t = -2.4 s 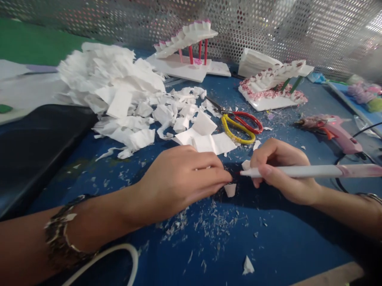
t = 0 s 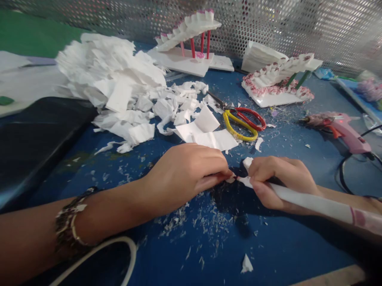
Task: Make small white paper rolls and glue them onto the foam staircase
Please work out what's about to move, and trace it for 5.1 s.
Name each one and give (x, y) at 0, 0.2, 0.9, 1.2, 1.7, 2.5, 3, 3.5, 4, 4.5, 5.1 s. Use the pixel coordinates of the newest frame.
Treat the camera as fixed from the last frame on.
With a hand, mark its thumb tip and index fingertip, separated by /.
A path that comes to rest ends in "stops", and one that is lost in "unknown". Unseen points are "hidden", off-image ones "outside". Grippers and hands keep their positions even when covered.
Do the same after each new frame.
white and pink marker pen: (313, 203) (314, 203) (313, 207) (316, 198) (317, 192) (318, 173) (318, 169) (314, 163) (313, 166) (312, 162) (315, 165)
left hand: (230, 173)/(228, 180) (228, 173)/(227, 180) (229, 174)/(228, 181) (230, 177)/(228, 182) (230, 177)/(229, 181) (229, 181)/(227, 185) (228, 182)/(227, 185) (231, 182)/(226, 186) (229, 183)/(227, 188) (229, 184)/(227, 188) (229, 181)/(226, 183)
right hand: (253, 182)/(264, 192) (253, 179)/(263, 189) (254, 183)/(265, 195) (253, 177)/(264, 185) (250, 180)/(262, 183) (252, 173)/(261, 177) stops

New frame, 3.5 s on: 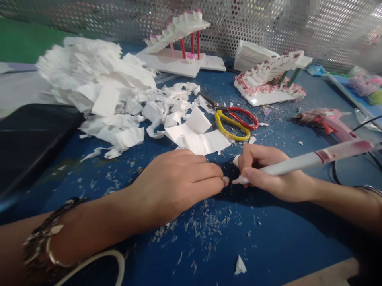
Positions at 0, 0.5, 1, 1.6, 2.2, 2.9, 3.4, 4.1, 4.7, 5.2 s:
white and pink marker pen: (303, 161) (302, 164) (301, 160) (304, 163) (308, 168) (308, 177) (307, 182) (307, 184) (308, 193) (310, 197)
right hand: (241, 173)/(251, 176) (240, 172)/(250, 175) (239, 174)/(251, 177) (241, 174)/(251, 177) (240, 170)/(252, 176) (240, 177)/(251, 181) (240, 179)/(250, 183) (241, 179)/(250, 183) (242, 181)/(251, 185) (243, 182)/(253, 188)

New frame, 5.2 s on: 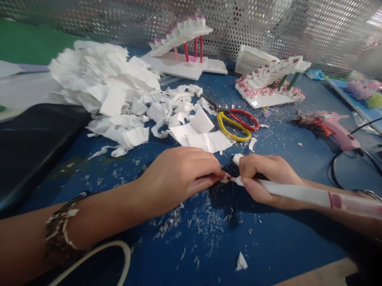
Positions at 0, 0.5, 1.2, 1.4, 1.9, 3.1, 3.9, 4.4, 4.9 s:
white and pink marker pen: (308, 195) (309, 196) (308, 202) (309, 200) (309, 202) (308, 187) (309, 190) (304, 176) (306, 164)
left hand: (220, 177)/(220, 181) (224, 179)/(219, 182) (223, 176)/(221, 180) (224, 176)/(221, 179) (224, 177)/(220, 180) (225, 180)/(221, 187) (225, 182)/(224, 186) (230, 184)/(231, 182) (230, 182)/(228, 180)
right hand: (244, 181)/(254, 186) (248, 182)/(258, 188) (247, 181)/(256, 191) (247, 180)/(257, 189) (247, 179)/(257, 189) (247, 179)/(256, 185) (241, 186)/(251, 186) (240, 181)/(254, 180) (235, 175)/(253, 179)

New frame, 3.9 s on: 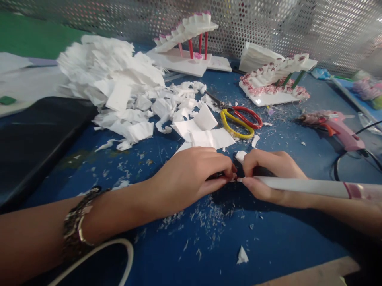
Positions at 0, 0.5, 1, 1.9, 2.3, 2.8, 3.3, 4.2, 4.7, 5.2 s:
white and pink marker pen: (313, 187) (308, 172) (310, 161) (310, 157) (311, 155) (311, 156) (311, 159) (311, 157) (312, 156) (312, 154)
left hand: (228, 178)/(226, 182) (232, 181)/(233, 178) (232, 179)/(230, 176) stops
right hand: (244, 182)/(253, 182) (243, 177)/(256, 176) (238, 171)/(256, 175) (238, 171)/(256, 176) (236, 170)/(254, 173) (236, 172)/(254, 175) (237, 170)/(254, 174) (237, 170)/(254, 174) (239, 170)/(256, 175) (239, 171)/(257, 174)

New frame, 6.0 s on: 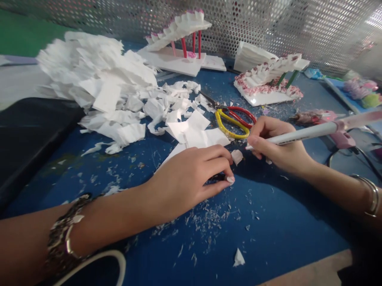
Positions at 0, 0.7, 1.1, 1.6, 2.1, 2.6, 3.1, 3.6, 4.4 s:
white and pink marker pen: (315, 131) (304, 132) (304, 134) (323, 138) (304, 162) (299, 167) (301, 165) (302, 190) (310, 154)
left hand: (229, 179)/(230, 180) (229, 179)/(228, 180) (229, 179)/(228, 180) (227, 185)/(223, 182) (227, 185)/(232, 183) (225, 185)/(225, 183) stops
right hand: (244, 138)/(257, 145) (238, 143)/(252, 151) (238, 146)/(250, 152) (261, 132)/(266, 138) (259, 171)/(268, 176) (242, 175)/(255, 179) (246, 170)/(258, 176) (246, 185)/(262, 191) (254, 160)/(270, 167)

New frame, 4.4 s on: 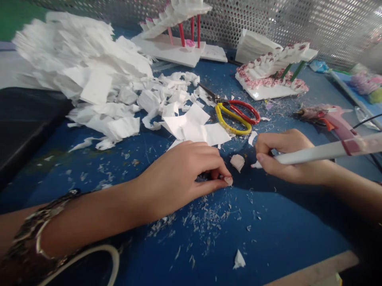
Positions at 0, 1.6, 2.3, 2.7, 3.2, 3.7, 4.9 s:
white and pink marker pen: (319, 152) (326, 127) (340, 144) (330, 163) (292, 175) (292, 178) (295, 190)
small white paper roll: (229, 180) (200, 156) (201, 161) (216, 173) (212, 171) stops
left hand: (227, 183)/(228, 183) (199, 149)/(198, 151) (207, 164)/(211, 164) (215, 175)/(219, 176) (207, 173)/(214, 173) (209, 172)/(214, 173) (213, 168)/(214, 171)
right hand: (257, 158)/(274, 165) (263, 121)/(252, 123) (283, 136)/(273, 136) (273, 157)/(263, 157) (244, 183)/(238, 174) (242, 183)/(237, 179) (244, 182)/(239, 181)

